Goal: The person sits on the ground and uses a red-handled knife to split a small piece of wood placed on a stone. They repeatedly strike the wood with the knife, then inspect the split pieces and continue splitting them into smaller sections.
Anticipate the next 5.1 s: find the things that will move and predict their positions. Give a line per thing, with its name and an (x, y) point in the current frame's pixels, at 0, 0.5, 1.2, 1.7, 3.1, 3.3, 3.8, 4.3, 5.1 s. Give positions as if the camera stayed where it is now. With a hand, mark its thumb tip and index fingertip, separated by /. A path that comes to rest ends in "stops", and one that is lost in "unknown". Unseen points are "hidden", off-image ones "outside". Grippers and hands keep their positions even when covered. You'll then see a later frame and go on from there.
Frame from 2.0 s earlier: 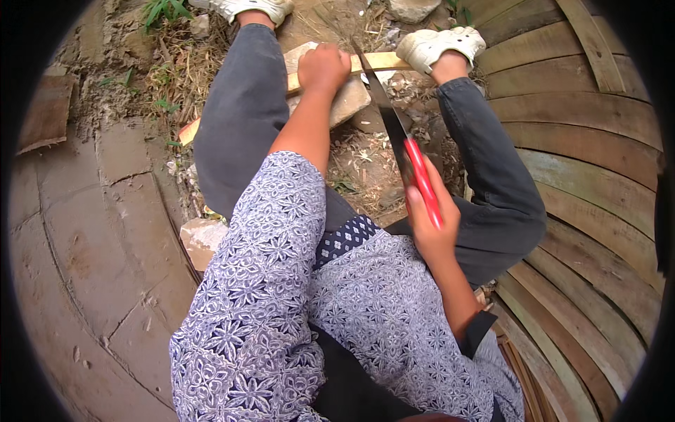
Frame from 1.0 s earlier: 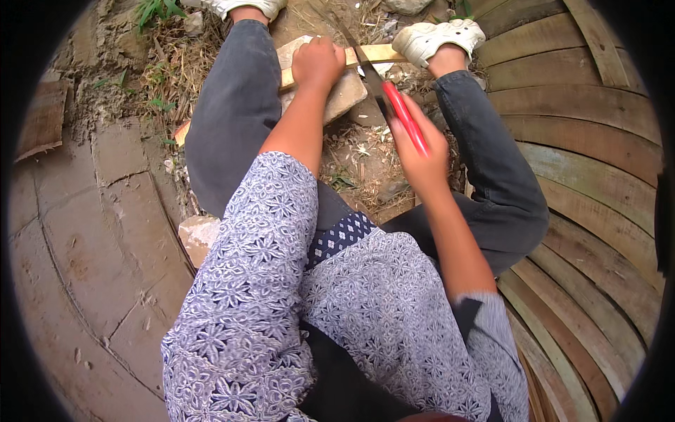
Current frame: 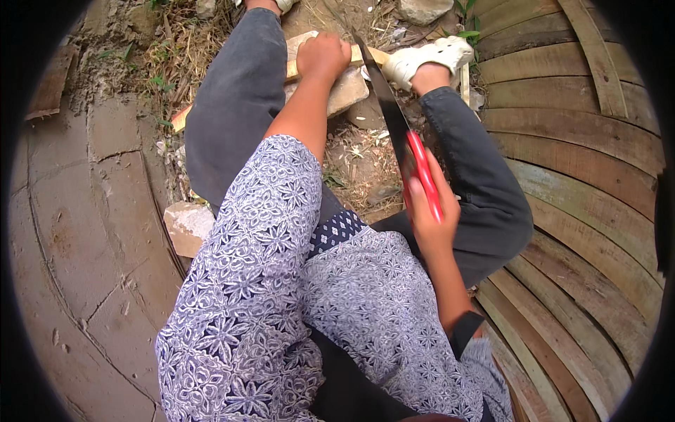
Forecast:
red-handled hand saw: (398, 124) (389, 75) (555, 162) (508, 187) hidden hidden hidden hidden hidden
long pale wood strip: (292, 70) (292, 71) (316, 42) (308, 44) stops
short wood block: (377, 57) (377, 57) (377, 57) (374, 64) (473, 186) (441, 171) (413, 137) (384, 130) (370, 132)
left hand: (342, 41)/(332, 41) (346, 48)/(336, 48) outside (361, 65)/(360, 53) (451, 132)/(476, 148) (421, 127)/(451, 144) (407, 135)/(400, 114) (391, 113)/(380, 106) (385, 111)/(378, 107)
right hand: (414, 180)/(430, 150) (403, 111)/(412, 95) (578, 240)/(575, 217) (521, 243)/(521, 232) (513, 237)/(515, 193) (491, 213)/(483, 175) (469, 173)/(447, 156) (447, 157)/(412, 150) (395, 171)/(410, 157)

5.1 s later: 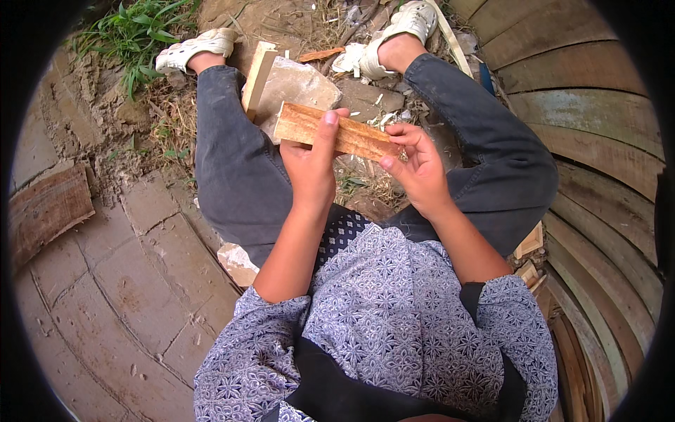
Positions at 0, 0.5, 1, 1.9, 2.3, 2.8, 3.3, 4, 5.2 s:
long pale wood strip: (257, 78) (257, 78) (257, 78) (257, 78) (257, 78) (257, 78) (264, 68) (320, 76) (311, 86)
short wood block: (340, 133) (337, 132) (357, 150) (390, 103) (384, 111) (379, 113) (389, 138) (416, 163) (338, 72)
left hand: (328, 112)/(329, 108) (329, 115)/(324, 107) (294, 136)/(329, 104) outside/(384, 415) outside outside (272, 83)/(250, 62) (327, 87)/(318, 67) (316, 102)/(309, 72)
right hand: (382, 162)/(392, 140) (380, 163)/(395, 136) (402, 168)/(416, 144) (425, 141)/(423, 126) (422, 138)/(423, 123) (419, 138)/(421, 123) (429, 130)/(432, 111) (443, 126)/(425, 126) (337, 94)/(311, 78)

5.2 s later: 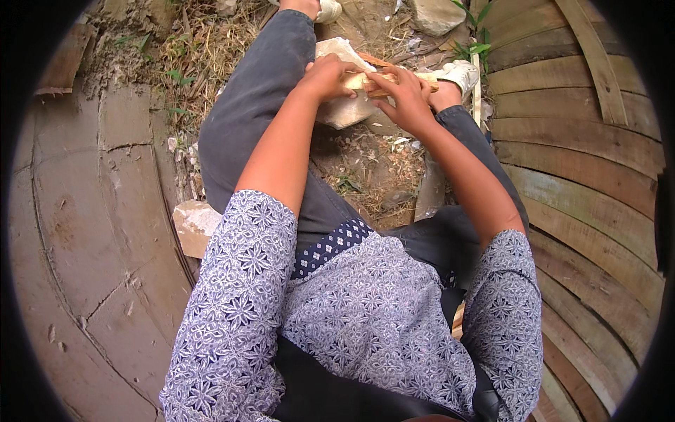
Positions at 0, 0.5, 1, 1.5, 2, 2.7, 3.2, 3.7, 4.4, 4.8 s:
long pale wood strip: (353, 80) (347, 81) (345, 78) (351, 79) (350, 79) (352, 79) (351, 78) (364, 75) (369, 76) (373, 73)
short wood block: (399, 83) (398, 83) (384, 75) (386, 74) (389, 76) (387, 74) (391, 76) (424, 77) (413, 92) (413, 92)
left hand: (351, 97)/(360, 69) (352, 97)/(358, 67) (352, 88)/(351, 63) (356, 82)/(354, 64) (358, 83)/(357, 64) (357, 86)/(355, 64) (341, 80)/(341, 70) (360, 88)/(352, 63) (368, 87)/(352, 66) (374, 81)/(357, 60)
right hand: (379, 100)/(369, 75) (410, 92)/(419, 68) (387, 84)/(404, 56) (400, 84)/(409, 63) (411, 86)/(411, 65) (406, 72)/(409, 67) (412, 70)/(415, 70) (441, 71)/(442, 70) (537, 136)/(536, 127) (510, 282)/(508, 275)

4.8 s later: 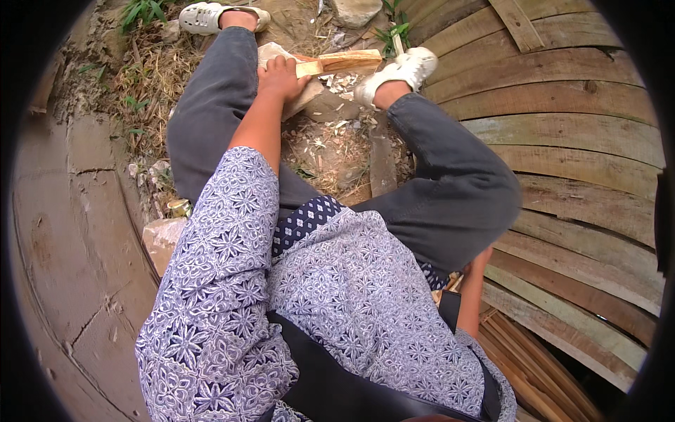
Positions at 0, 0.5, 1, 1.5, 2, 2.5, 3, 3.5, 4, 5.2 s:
red-handled hand saw: hidden hidden hidden hidden hidden (530, 131) (371, 67) (334, 91) (328, 88) (316, 95)
long pale wood strip: (307, 69) (307, 68) (305, 69) (302, 70) (291, 71) (306, 68) (306, 69) (306, 69) hidden (270, 75)
left hand: (309, 76)/(291, 62) (309, 75)/(291, 60) (307, 76)/(290, 62) (305, 79)/(286, 62) (291, 84)/(275, 65) (305, 80)/(291, 59) (307, 77)/(291, 64) (297, 59)/(288, 57) (305, 58)/(297, 72) (322, 70)/(323, 55)
right hand: (484, 228)/(480, 224) (389, 22)/(386, 25) (376, 16)/(374, 19) (379, 32)/(377, 35) (443, 188)/(442, 185) (572, 179)/(565, 179) (428, 103)/(422, 105) (350, 130)/(358, 127) (366, 125)/(358, 125) (326, 139)/(329, 136)

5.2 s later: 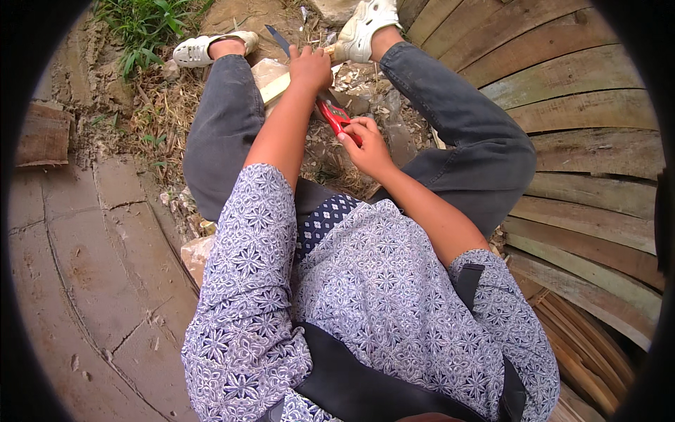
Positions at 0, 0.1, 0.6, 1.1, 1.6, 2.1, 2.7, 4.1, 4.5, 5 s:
long pale wood strip: (276, 88) (277, 87) (319, 64) (328, 61) (329, 59) (329, 60) (332, 59) (278, 90) stops
short wood block: (333, 53) (339, 52) (355, 45) (369, 37) (368, 36) (365, 37) (363, 37) (344, 46) (340, 47) (351, 48)
left hand: (326, 71)/(323, 57) (325, 67)/(324, 59) (326, 57)/(319, 52) (337, 55)/(328, 43) (336, 53)/(327, 44) (336, 53)/(327, 44) (339, 53)/(330, 45) (335, 74)/(334, 55) (334, 76)/(335, 55) (340, 72)/(336, 58)
right hand: (341, 138)/(345, 135) (341, 137)/(344, 133) (334, 143)/(337, 140) (318, 152)/(324, 148) (315, 152)/(322, 147) (315, 155)/(322, 150) (317, 155)/(324, 149) (333, 143)/(335, 140) (335, 147)/(337, 143) (359, 135)/(359, 135)

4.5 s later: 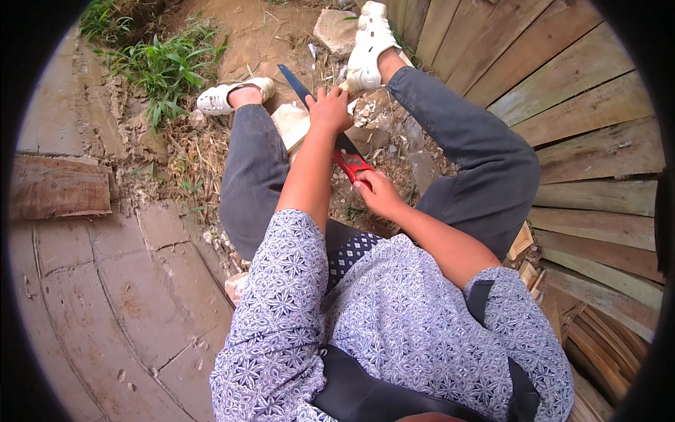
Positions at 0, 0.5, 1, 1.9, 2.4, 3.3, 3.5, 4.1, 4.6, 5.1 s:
red-handled hand saw: (342, 143) (344, 137) (347, 130) (338, 121) (338, 125) (373, 154) (343, 128) (346, 136) (331, 134) (332, 130)
long pale wood strip: (297, 133) (298, 134) (295, 133) (322, 114) (323, 113) stops
left hand: (346, 116)/(344, 94) (351, 111)/(345, 98) (348, 105)/(343, 94) (317, 116)/(306, 115) (317, 116)/(305, 116) (312, 120)/(303, 118) (312, 119)/(303, 118) (314, 117)/(306, 116) stops
right hand: (355, 185)/(358, 180) (375, 172)/(375, 171) (372, 162)/(382, 170) (364, 153)/(378, 165) (360, 156)/(374, 167) (402, 201)/(411, 211) (362, 158)/(375, 169) (369, 177)/(382, 178) (364, 182)/(351, 153) (359, 162)/(351, 143)

